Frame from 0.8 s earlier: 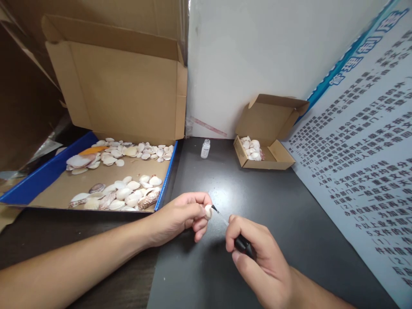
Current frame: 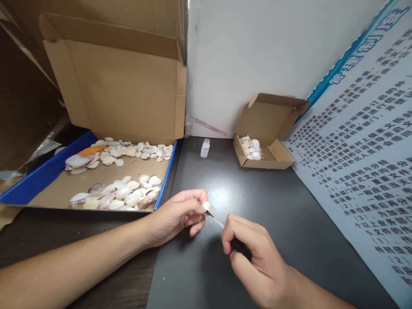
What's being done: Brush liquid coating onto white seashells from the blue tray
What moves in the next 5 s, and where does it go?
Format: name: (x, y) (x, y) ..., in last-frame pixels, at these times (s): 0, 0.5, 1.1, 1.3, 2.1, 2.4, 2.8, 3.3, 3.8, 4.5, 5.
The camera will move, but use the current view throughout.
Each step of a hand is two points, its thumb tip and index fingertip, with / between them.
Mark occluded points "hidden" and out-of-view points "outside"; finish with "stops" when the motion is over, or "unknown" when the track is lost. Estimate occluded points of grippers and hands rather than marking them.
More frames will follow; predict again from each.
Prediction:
applicator brush with black cap handle: (230, 236) (231, 234) (230, 233) (233, 236) (230, 233) (230, 233) (231, 233) (230, 231) (229, 227) (229, 229) (231, 234)
right hand: (238, 255)/(237, 259) (238, 247)/(239, 254) (236, 248)/(235, 255) (238, 250)/(239, 260) (233, 244)/(229, 255) (234, 243)/(231, 256) (234, 243)/(232, 256) (232, 241)/(229, 252) (232, 238)/(227, 247) (233, 240)/(230, 248) (233, 244)/(234, 254)

